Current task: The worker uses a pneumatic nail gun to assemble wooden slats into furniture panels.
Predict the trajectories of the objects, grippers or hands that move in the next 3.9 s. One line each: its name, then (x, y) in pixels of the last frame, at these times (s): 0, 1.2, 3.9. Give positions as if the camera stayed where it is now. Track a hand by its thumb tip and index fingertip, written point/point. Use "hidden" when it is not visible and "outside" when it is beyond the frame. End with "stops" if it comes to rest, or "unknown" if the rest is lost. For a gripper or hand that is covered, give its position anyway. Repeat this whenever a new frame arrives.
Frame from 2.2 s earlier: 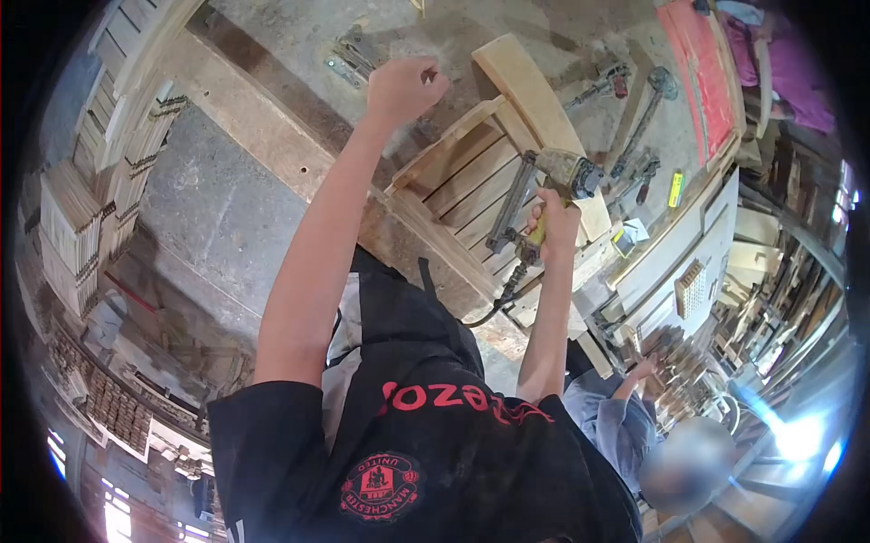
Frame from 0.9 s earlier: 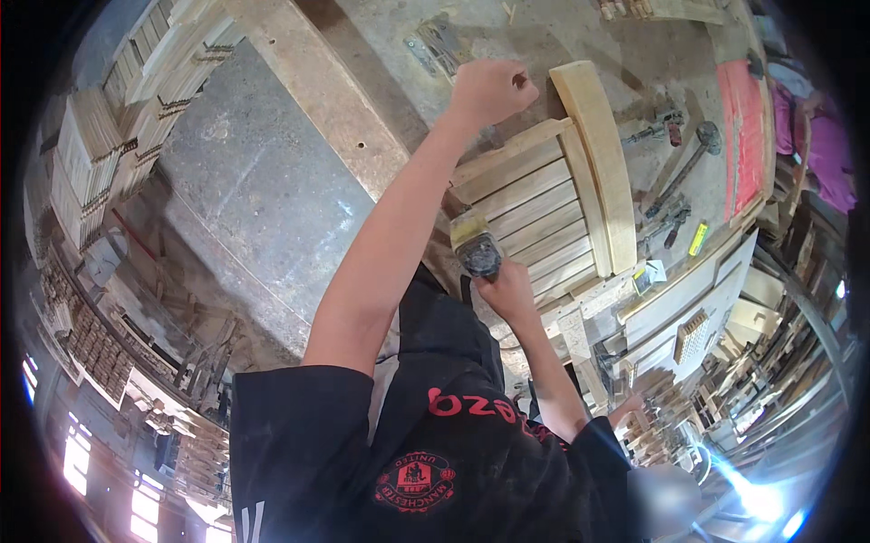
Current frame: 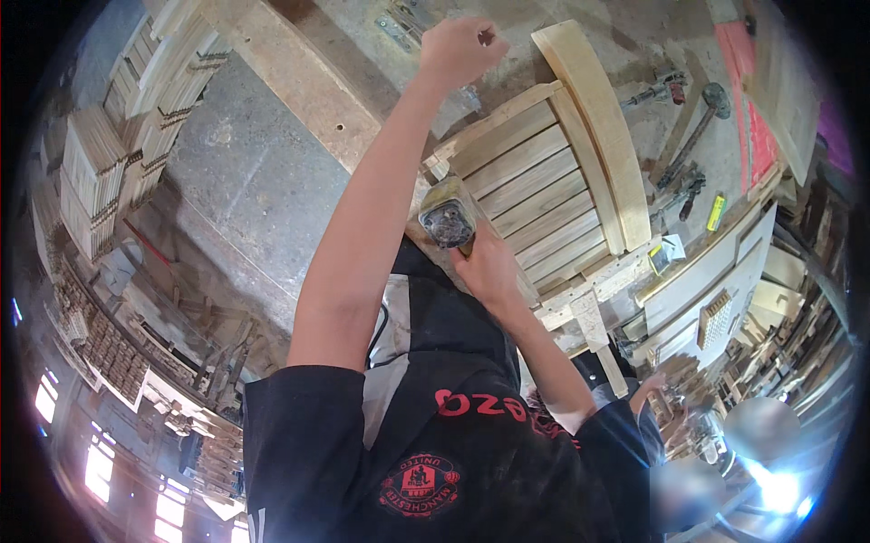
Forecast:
pneumatic nail gun: (446, 217) (472, 259) (525, 329)
left hand: (500, 45)/(486, 44) (483, 40)/(468, 39) unknown
right hand: (453, 250)/(472, 226) (473, 295)/(495, 268) (520, 347)/(533, 330)

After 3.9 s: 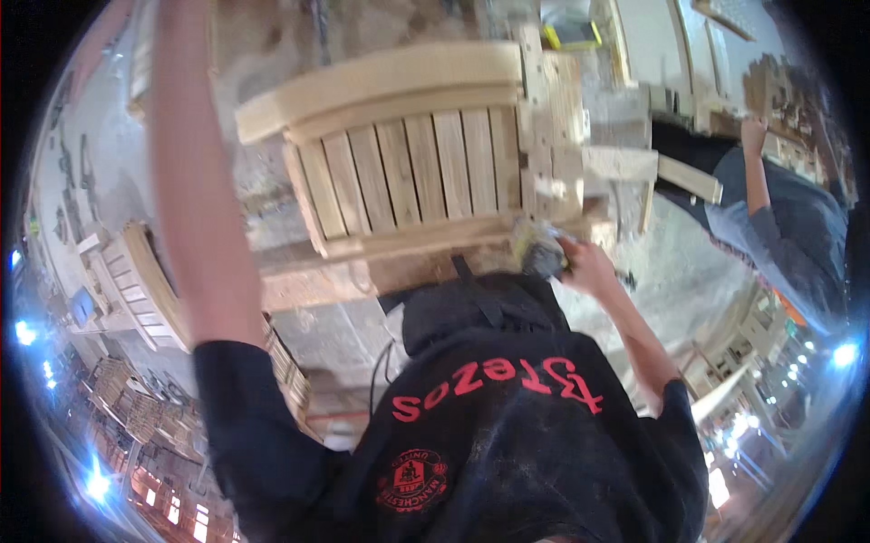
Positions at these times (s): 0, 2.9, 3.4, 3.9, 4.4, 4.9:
pneumatic nail gun: (538, 251) (595, 190) stops
bunch of slatted wooden panels: (143, 285) (112, 283) (165, 278) (182, 324) (208, 395) (252, 418)
red-handled metal toggle clamp: hidden (316, 13) (339, 14) outside stops
right hand: (555, 267)/(553, 241) (329, 33)/(336, 24) outside/(343, 0) unknown

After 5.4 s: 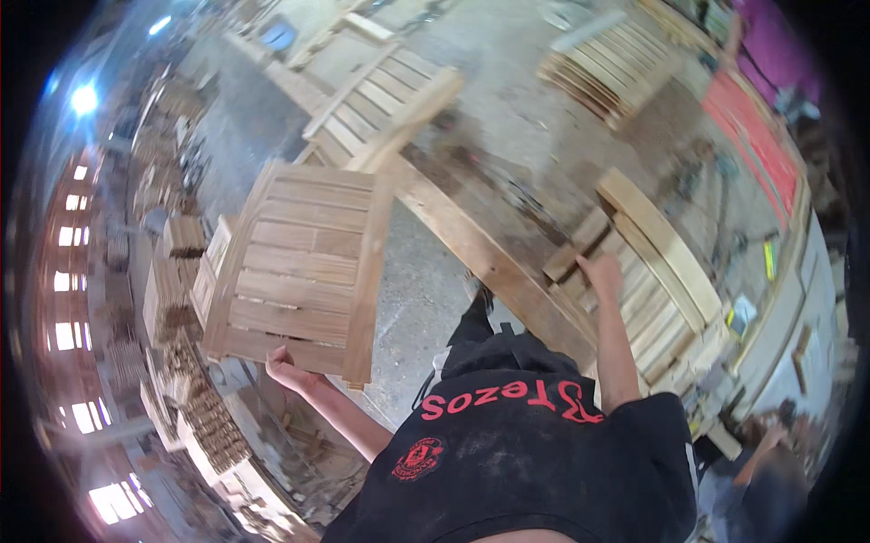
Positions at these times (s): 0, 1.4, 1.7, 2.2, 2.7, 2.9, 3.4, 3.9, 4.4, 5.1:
bunch of slatted wooden panels: (302, 269) (311, 106) (350, 120) (387, 120) (339, 103) (381, 112) stops
left hand: (276, 354)/(278, 353) (265, 163)/(290, 170) (286, 156)/(313, 160) (328, 190)/(331, 198) (347, 146)/(344, 123) (395, 160)/(390, 133) (391, 151)/(385, 127) (445, 148)/(444, 140) (578, 244)/(579, 210) (588, 259)/(592, 232)
right hand: (580, 258)/(599, 265) (297, 47)/(318, 31) (315, 57)/(343, 50) (217, 109)/(230, 99) (218, 134)/(204, 119) (262, 171)/(264, 142) (539, 361)/(534, 360) (604, 345)/(611, 354) (623, 372)/(629, 393) (618, 375)/(625, 390)

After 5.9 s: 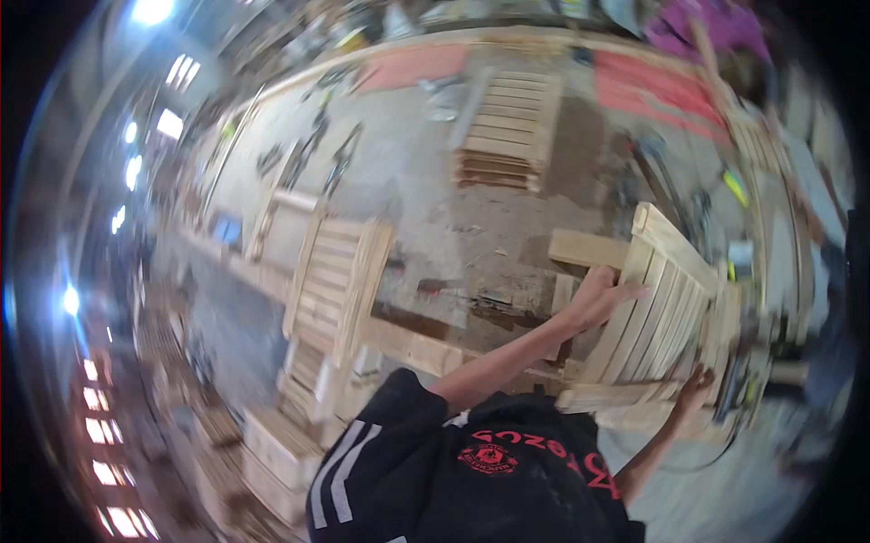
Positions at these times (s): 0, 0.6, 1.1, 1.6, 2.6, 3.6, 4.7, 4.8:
slatted wooden panel: (650, 319) (387, 314) (320, 297) (337, 290) (319, 289) (322, 287) (337, 287) (337, 287)
left hand: (636, 286)/(628, 285) (335, 347)/(344, 356) (301, 342)/(308, 343) (317, 336)/(319, 345) (292, 299)/(291, 296) (295, 299)/(290, 292) outside outside
right hand: (701, 367)/(710, 368) (465, 247)/(478, 242) (336, 227)/(349, 217) (351, 217)/(367, 210) (410, 265)/(410, 277) (352, 336)/(368, 342) (579, 429)/(573, 428) (582, 429)/(576, 428)

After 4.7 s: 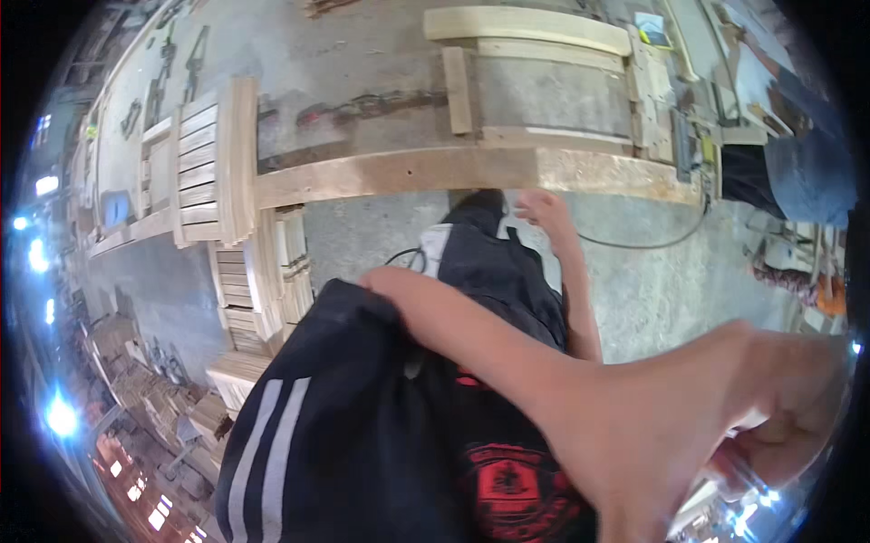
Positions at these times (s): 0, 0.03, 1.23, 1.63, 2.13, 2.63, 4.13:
slatted panel with whitish rail: outside outside outside outside outside outside (543, 74)
right hand: (521, 194)/(514, 199) (525, 194)/(518, 199) (521, 148)/(525, 132) (550, 150)/(554, 138) (574, 137)/(578, 133) (569, 130)/(571, 128) (568, 142)/(575, 122)

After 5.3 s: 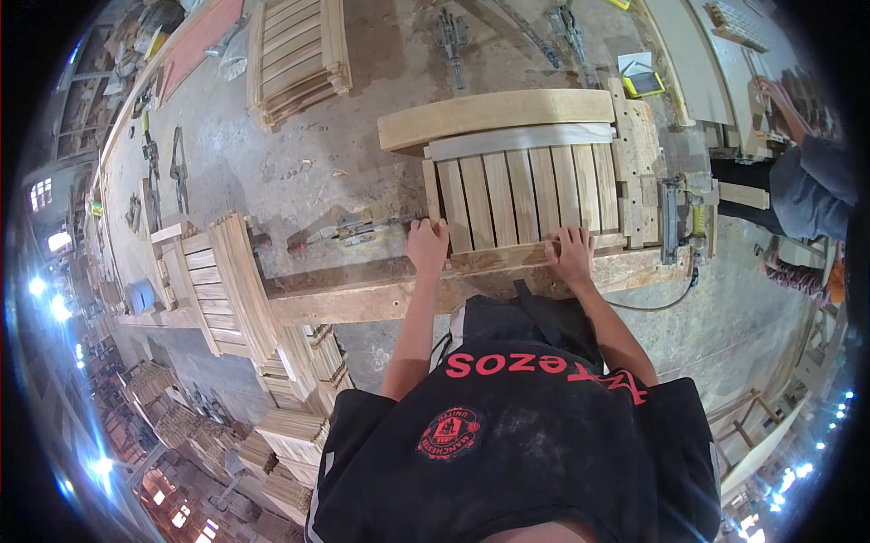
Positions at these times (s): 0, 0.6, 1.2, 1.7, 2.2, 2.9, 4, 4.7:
red-handled metal toggle clamp: (353, 232) (353, 232) (345, 235) (367, 228) (367, 229) (365, 225) (369, 213) (362, 219)
left hand: (443, 223)/(431, 228) (348, 214)/(348, 220) (261, 271)/(280, 245) (352, 239)/(349, 264) (339, 230)/(341, 255) (317, 217)/(337, 244) (363, 219)/(373, 237) (357, 226)/(367, 240)
right hand: (550, 245)/(558, 236) (550, 246)/(559, 237) (547, 243)/(556, 235) (549, 245)/(557, 239) (548, 247)/(555, 242) (549, 247)/(557, 241) (552, 250)/(559, 245) outside

